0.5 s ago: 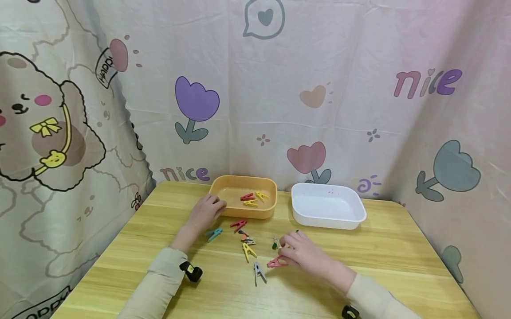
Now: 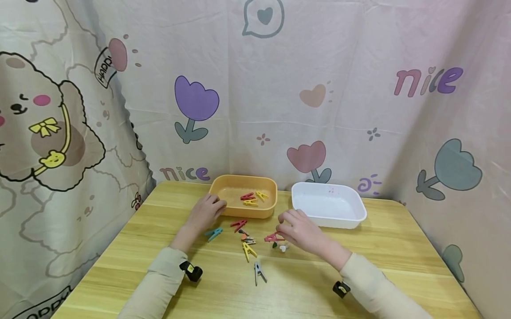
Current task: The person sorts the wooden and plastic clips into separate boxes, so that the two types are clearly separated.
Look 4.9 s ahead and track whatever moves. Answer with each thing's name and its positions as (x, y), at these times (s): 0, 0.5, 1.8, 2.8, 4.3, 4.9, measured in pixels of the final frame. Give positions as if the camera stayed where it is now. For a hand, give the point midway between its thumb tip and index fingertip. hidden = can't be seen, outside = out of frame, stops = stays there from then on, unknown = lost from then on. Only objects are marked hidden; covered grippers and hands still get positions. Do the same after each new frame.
pinkish-red plastic clip: (272, 237) (271, 217) (256, 181) (247, 175) (236, 193) (236, 193)
right hand: (273, 234) (271, 214) (255, 179) (245, 176) (244, 182) (248, 182)

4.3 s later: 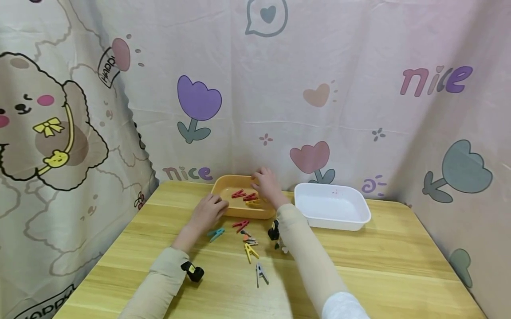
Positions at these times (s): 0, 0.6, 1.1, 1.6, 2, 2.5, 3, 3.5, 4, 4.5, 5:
right hand: (246, 183) (251, 183) (254, 190) (252, 204) (253, 217) (257, 239) (259, 263) (260, 281) (260, 284) (259, 281) (260, 276)

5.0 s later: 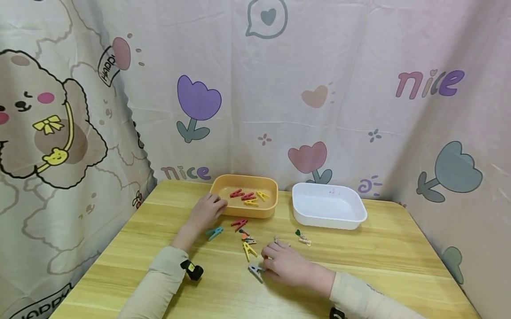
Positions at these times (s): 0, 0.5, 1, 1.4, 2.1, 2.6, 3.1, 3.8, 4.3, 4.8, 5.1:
gray plastic clip: (255, 271) (256, 264) (259, 246) (261, 229) (260, 205) (254, 195) (247, 191) (242, 193) (239, 203) stops
right hand: (258, 274) (260, 266) (264, 245) (265, 229) (264, 207) (258, 197) (249, 193) (243, 194) stops

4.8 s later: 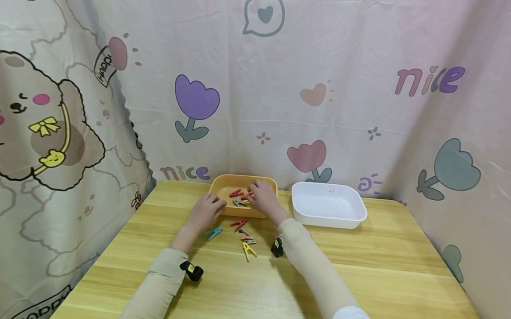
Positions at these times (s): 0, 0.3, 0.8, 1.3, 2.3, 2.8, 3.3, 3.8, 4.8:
right hand: (242, 196) (243, 196) (244, 203) (241, 216) (243, 246) (245, 257) (246, 258) (246, 259) (249, 246)

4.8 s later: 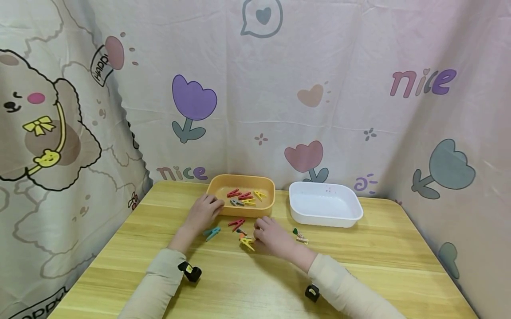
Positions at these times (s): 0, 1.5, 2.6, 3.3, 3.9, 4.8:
yellow plastic clip: (247, 243) (258, 199) (255, 202) stops
right hand: (249, 245) (262, 204) (264, 194) (259, 198) (245, 206) (229, 225)

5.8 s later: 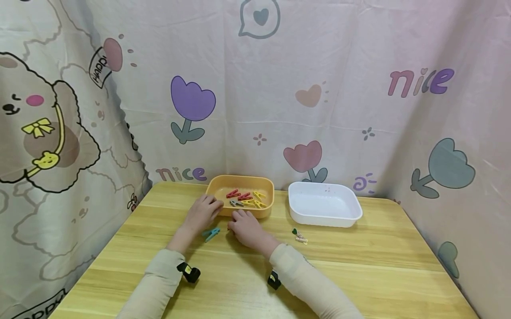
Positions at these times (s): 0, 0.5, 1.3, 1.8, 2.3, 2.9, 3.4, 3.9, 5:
right hand: (224, 232) (224, 231) (229, 215) (235, 201) (234, 192) (234, 185) (235, 181) (236, 178) (233, 188)

